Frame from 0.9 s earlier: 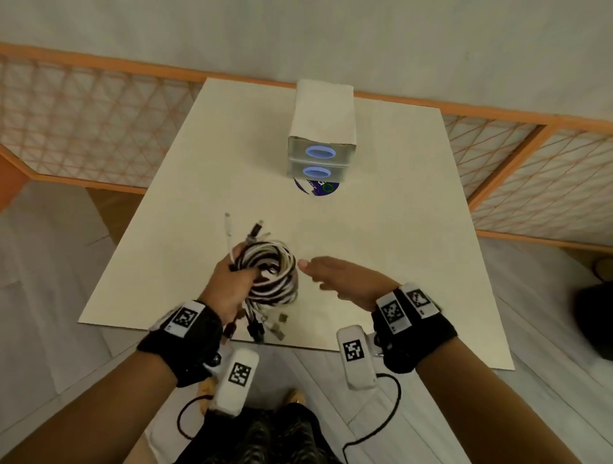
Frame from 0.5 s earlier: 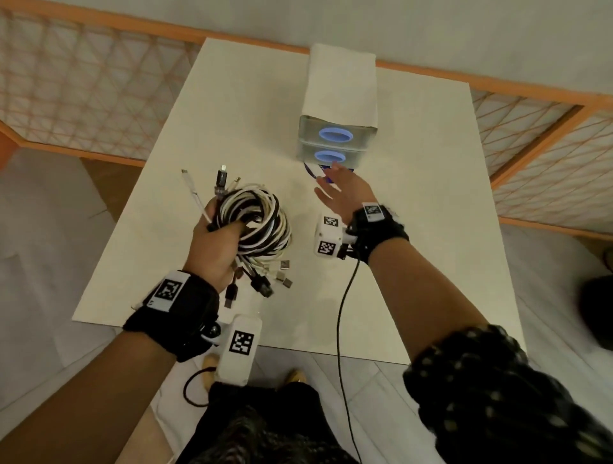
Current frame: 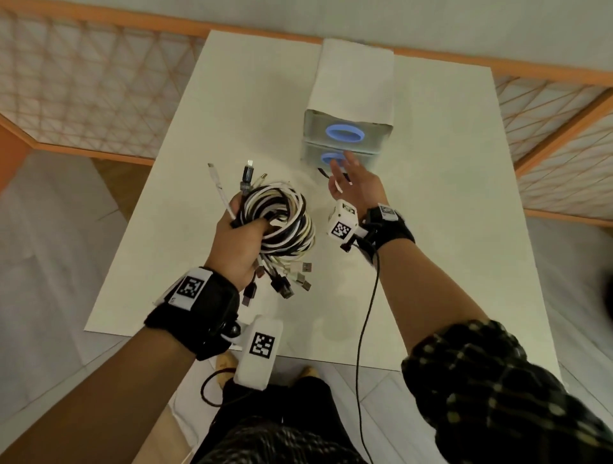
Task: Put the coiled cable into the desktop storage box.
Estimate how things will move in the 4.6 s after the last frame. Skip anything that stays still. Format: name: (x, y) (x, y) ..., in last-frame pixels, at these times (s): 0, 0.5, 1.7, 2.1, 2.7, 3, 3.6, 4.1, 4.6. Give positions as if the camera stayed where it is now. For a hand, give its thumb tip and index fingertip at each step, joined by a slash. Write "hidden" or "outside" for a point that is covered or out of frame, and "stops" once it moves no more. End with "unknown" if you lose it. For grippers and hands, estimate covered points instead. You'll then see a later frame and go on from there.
coiled black and white cable bundle: (277, 222) (332, 198) (344, 240) (341, 244) (342, 251) (344, 254) (339, 231) (344, 229) (348, 232)
white desktop storage box: (350, 100) (362, 149) (367, 163) (367, 163) (367, 163) (372, 160) (369, 149) (362, 150) (362, 150)
clear drawer with blue handle: (336, 158) (364, 229) (351, 289) stops
left hand: (274, 221)/(273, 190) (322, 202)/(326, 172) (353, 242)/(347, 234) (337, 260)/(326, 255) (333, 273)/(314, 245) (337, 249)/(345, 176) (313, 193)/(359, 179) (324, 279)/(322, 268) (346, 277)/(337, 272)
right hand: (347, 165)/(342, 156) (349, 244)/(344, 229) (358, 264)/(352, 238) (336, 297)/(347, 239) (324, 282)/(321, 256) (331, 288)/(327, 248) (342, 252)/(328, 220) (335, 268)/(325, 229) (350, 273)/(358, 229)

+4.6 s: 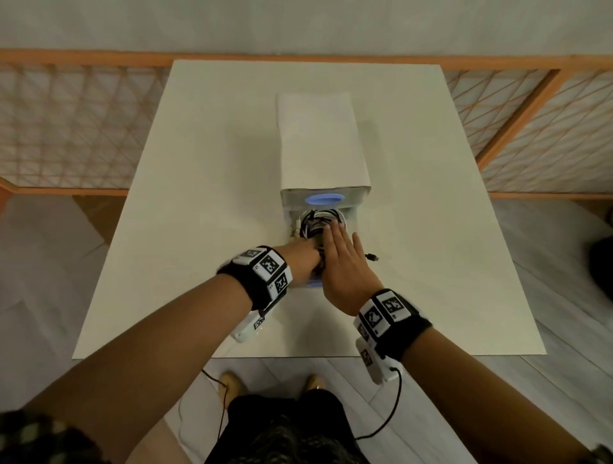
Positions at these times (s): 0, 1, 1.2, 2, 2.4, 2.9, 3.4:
clear drawer with blue handle: (316, 266) (316, 266) (316, 266) (309, 231) (314, 229) (312, 229) (317, 226)
left hand: (324, 272)/(317, 269) (287, 195)/(305, 165) (285, 196)/(310, 168) stops
right hand: (327, 266)/(329, 224) (319, 248)/(320, 205) (328, 243)/(324, 222) (332, 250)/(337, 222) (326, 244)/(325, 216) (298, 244)/(303, 218) (328, 250)/(311, 238)

